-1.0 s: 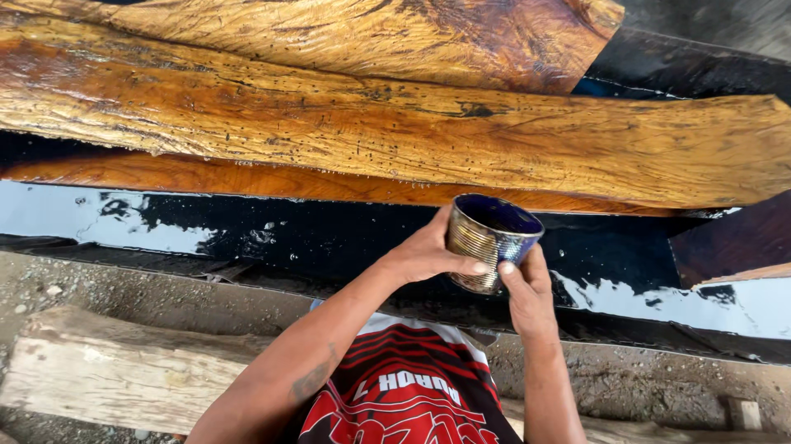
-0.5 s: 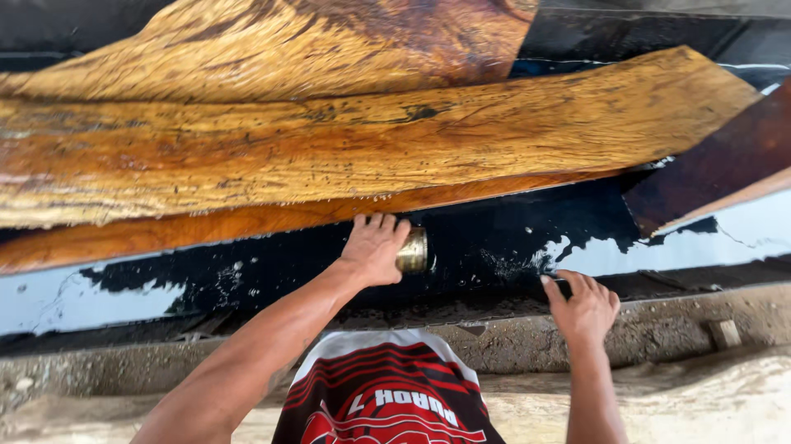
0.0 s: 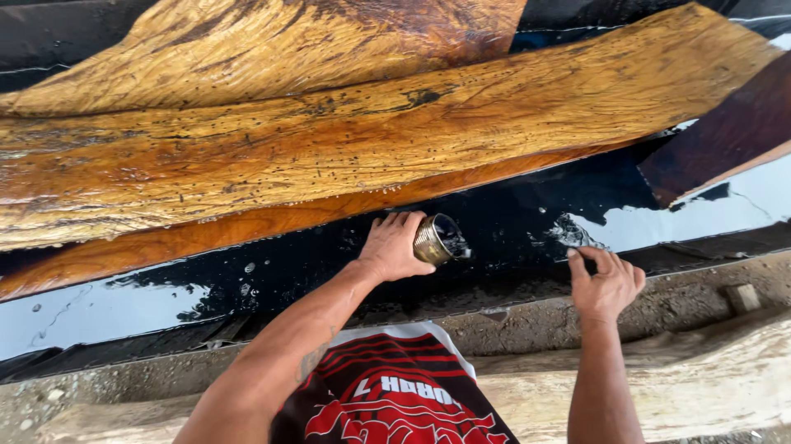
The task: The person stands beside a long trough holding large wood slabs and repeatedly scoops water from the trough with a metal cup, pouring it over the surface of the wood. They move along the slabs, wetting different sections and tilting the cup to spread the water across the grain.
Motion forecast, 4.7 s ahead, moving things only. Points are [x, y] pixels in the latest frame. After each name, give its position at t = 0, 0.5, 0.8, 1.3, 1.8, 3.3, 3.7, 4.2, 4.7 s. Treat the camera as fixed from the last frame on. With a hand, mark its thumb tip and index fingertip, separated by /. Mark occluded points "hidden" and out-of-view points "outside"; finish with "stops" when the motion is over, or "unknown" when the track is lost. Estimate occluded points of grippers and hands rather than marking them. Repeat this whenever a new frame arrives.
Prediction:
ribbed metal can: [435, 239] [464, 127] [446, 89] [489, 94] [542, 97] [400, 135] [280, 143] [144, 164] [217, 193]
left hand: [429, 271]/[423, 216] [466, 170]/[434, 91] [444, 132]/[420, 55] [470, 137]/[472, 60] [514, 135]/[532, 60] [376, 173]/[389, 96] [270, 189]/[257, 103] [146, 211]/[102, 127] [211, 238]/[188, 160]

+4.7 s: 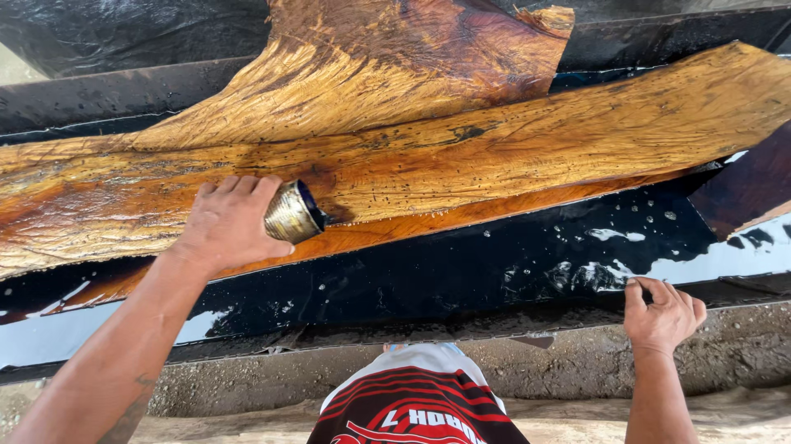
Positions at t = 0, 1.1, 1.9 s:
ribbed metal can: [294, 211] [370, 289] [557, 171]
left hand: [286, 250]/[273, 182] [362, 315]/[360, 262] [545, 209]/[542, 138]

